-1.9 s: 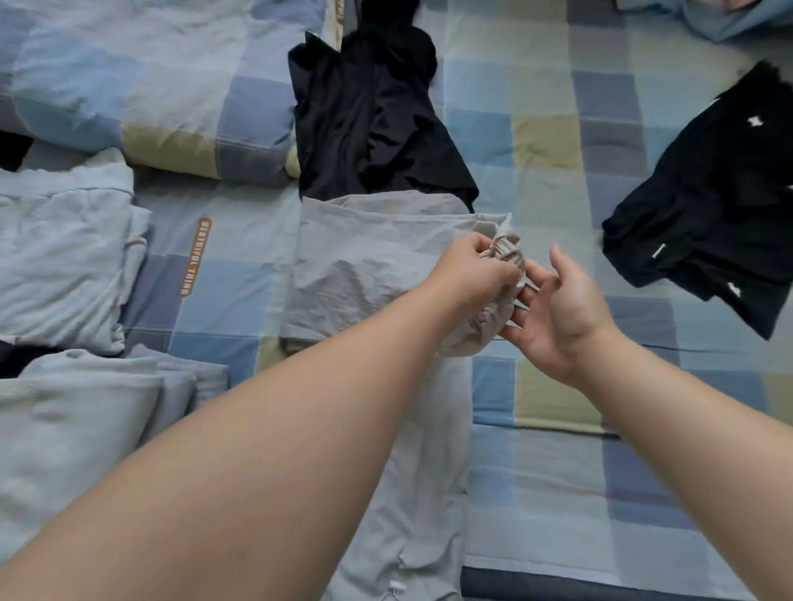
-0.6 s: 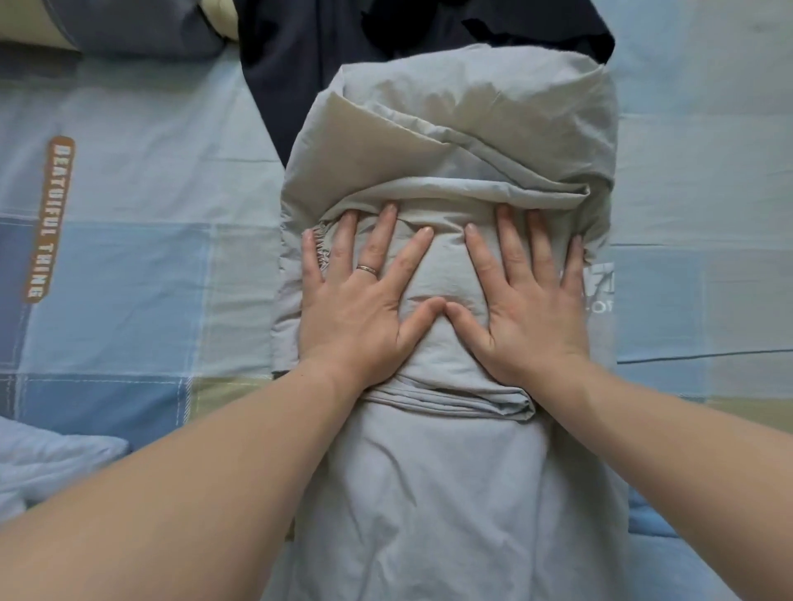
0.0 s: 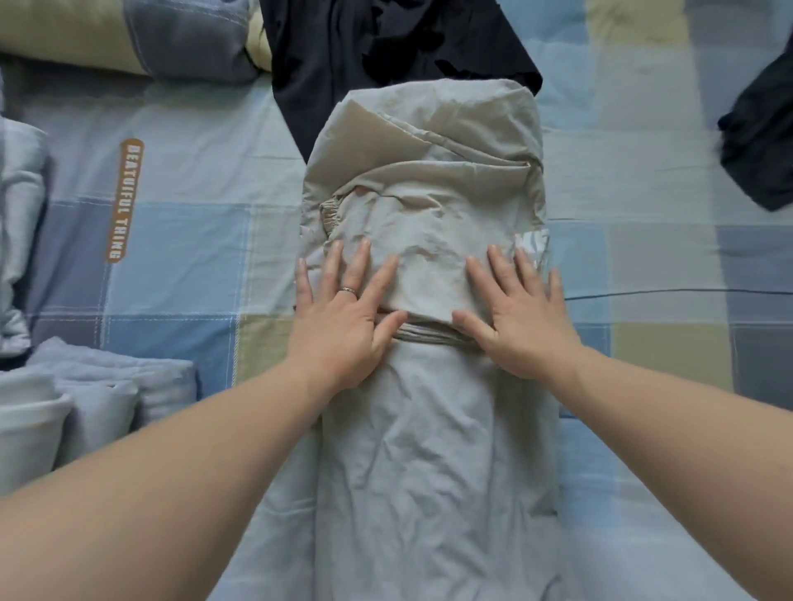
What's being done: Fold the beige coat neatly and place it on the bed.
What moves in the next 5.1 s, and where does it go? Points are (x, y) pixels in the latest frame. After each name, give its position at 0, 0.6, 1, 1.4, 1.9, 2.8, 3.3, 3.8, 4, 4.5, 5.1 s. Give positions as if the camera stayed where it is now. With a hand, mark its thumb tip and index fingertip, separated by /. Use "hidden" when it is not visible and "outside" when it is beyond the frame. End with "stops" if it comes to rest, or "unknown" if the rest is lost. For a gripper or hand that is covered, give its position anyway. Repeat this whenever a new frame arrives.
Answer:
beige coat: (434, 359) (429, 404) (440, 438) (453, 544) outside (452, 470) (440, 415) (437, 399) (437, 402) (453, 331) (433, 394)
left hand: (403, 307)/(392, 252) (391, 568)/(342, 494) outside/(348, 579) outside outside (347, 327)/(358, 331) (426, 347)/(414, 293) (376, 350)/(315, 288) (358, 360)/(295, 342) (323, 275)/(328, 289) (328, 411)/(309, 419)
right hand: (456, 309)/(471, 254) (493, 562)/(512, 488) (506, 588)/(554, 530) outside outside (557, 328)/(553, 342) (454, 337)/(471, 282) (489, 349)/(539, 286) (498, 360)/(535, 339) (572, 267)/(565, 255) (526, 393)/(534, 405)

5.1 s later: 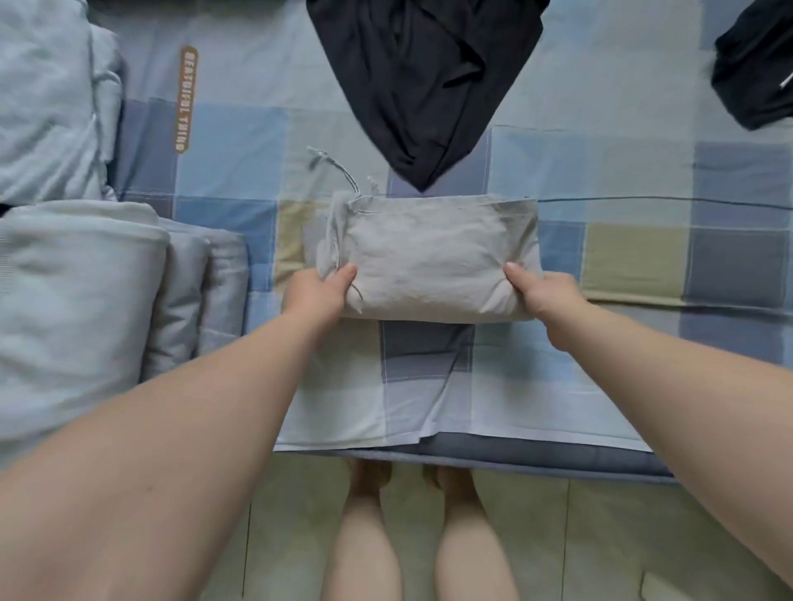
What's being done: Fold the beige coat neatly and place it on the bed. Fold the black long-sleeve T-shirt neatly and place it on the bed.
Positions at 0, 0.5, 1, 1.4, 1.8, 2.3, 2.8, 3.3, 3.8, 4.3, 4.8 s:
beige coat: (431, 260) (428, 264) (417, 271) (424, 271) (430, 277) (142, 198) (92, 328) (121, 320) (113, 331) (113, 331) hidden
black long-sleeve T-shirt: (424, 74) (424, 74) (424, 74) (424, 74) (424, 74) (424, 74) (424, 74) (424, 74) (424, 74) (424, 74) (419, 18)
left hand: (351, 265)/(336, 278) (422, 268)/(413, 224) (413, 267)/(401, 224) (365, 256)/(304, 243) (355, 261)/(337, 265) outside outside outside outside (385, 189)/(359, 130) (422, 146)/(420, 141)
right hand: (503, 261)/(512, 279) (441, 272)/(449, 223) (433, 270)/(442, 224) (480, 262)/(513, 248) (483, 246)/(495, 240) (59, 55)/(92, 27) outside outside outside (515, 100)/(519, 27) (463, 174)/(448, 125)

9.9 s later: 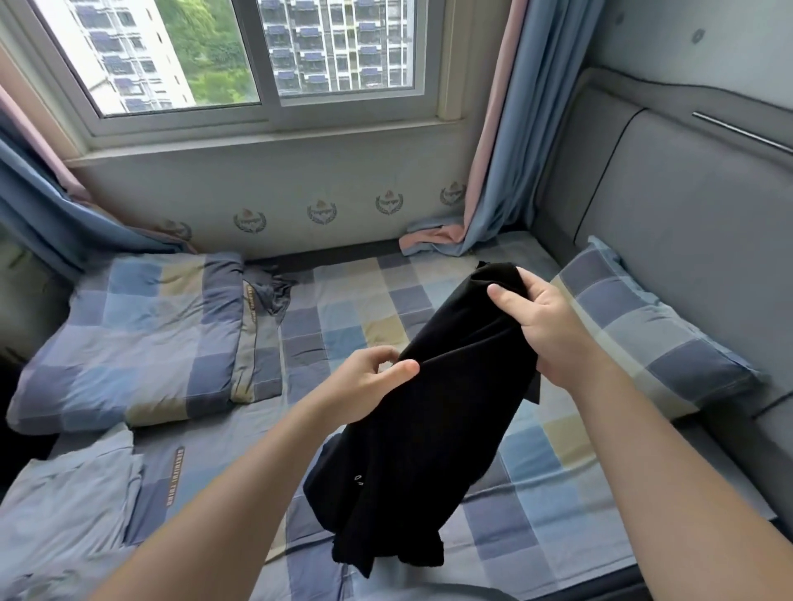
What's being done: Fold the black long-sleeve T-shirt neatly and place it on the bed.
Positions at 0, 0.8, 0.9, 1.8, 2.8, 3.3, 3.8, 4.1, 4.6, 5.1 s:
black long-sleeve T-shirt: (421, 427) (411, 426) (407, 423) (459, 432) (395, 427) (395, 407) (432, 423) (413, 418) (419, 401) (418, 429)
left hand: (418, 357)/(418, 375) (374, 270)/(393, 297) (386, 257)/(407, 282) (434, 366)/(414, 373) (395, 244)/(397, 263) (302, 275)/(303, 286) (400, 324)/(407, 326) (372, 292)/(385, 299) (325, 296)/(332, 302) (401, 352)/(388, 328)
right hand: (490, 285)/(477, 280) (437, 347)/(448, 322) (400, 386)/(418, 351) (474, 295)/(459, 331) (400, 381)/(404, 377) (471, 296)/(503, 337) (467, 275)/(443, 276) (426, 387)/(417, 388) (445, 342)/(445, 355) (455, 299)/(438, 282)

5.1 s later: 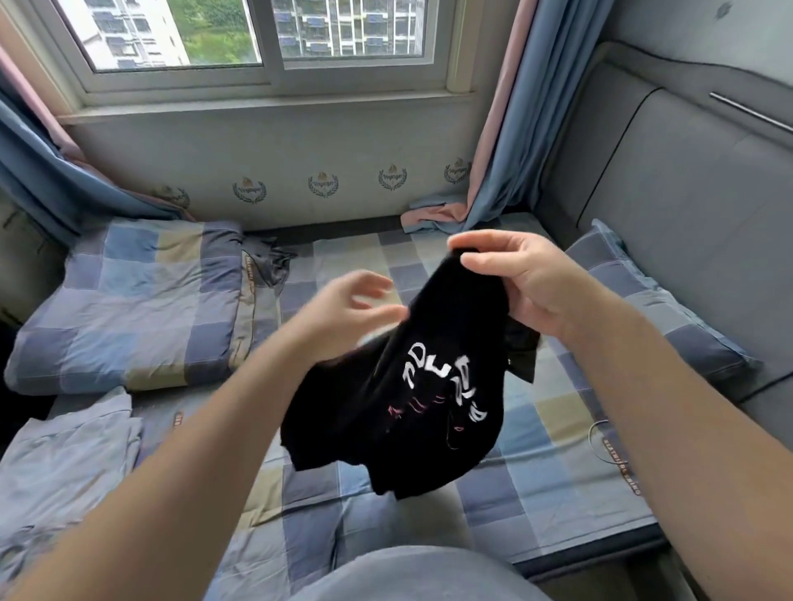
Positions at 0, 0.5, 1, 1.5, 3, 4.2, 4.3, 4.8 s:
black long-sleeve T-shirt: (421, 390) (418, 375) (386, 360) (376, 350) (173, 143) (6, 487) (122, 568) outside
left hand: (406, 316)/(393, 293) (408, 277)/(399, 286) (302, 293)/(320, 276) (322, 188)/(327, 197) outside outside outside outside
right hand: (464, 264)/(448, 245) (433, 230)/(442, 244) (468, 257)/(468, 239) (412, 239)/(414, 240) outside (282, 167)/(256, 108) (412, 243)/(385, 229) (769, 509)/(735, 541)

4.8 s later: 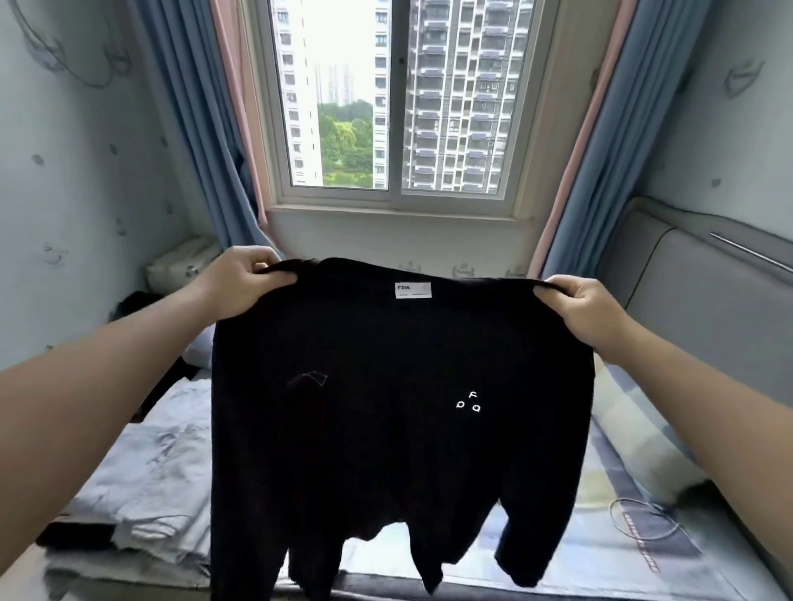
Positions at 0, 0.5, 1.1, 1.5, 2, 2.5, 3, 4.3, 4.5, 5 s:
black long-sleeve T-shirt: (396, 409) (421, 391) (398, 408) (394, 448) (394, 448) (389, 474) (392, 470) (400, 470) (396, 469) (392, 467)
left hand: (301, 275)/(288, 282) (329, 260)/(327, 263) (366, 335)/(364, 338) (385, 424)/(380, 404) (385, 532)/(394, 501) (414, 557)/(414, 547) (417, 539)/(415, 538) (392, 547)/(400, 539) (351, 546)/(359, 533) (309, 536)/(310, 524)
right hand: (533, 287)/(526, 300) (518, 272)/(520, 290) (452, 347)/(449, 351) (419, 420)/(433, 406) (435, 516)/(441, 494) (445, 542)/(458, 544) (437, 569)/(448, 553) (482, 566)/(485, 557) (429, 557)/(426, 533) (369, 539)/(372, 530)

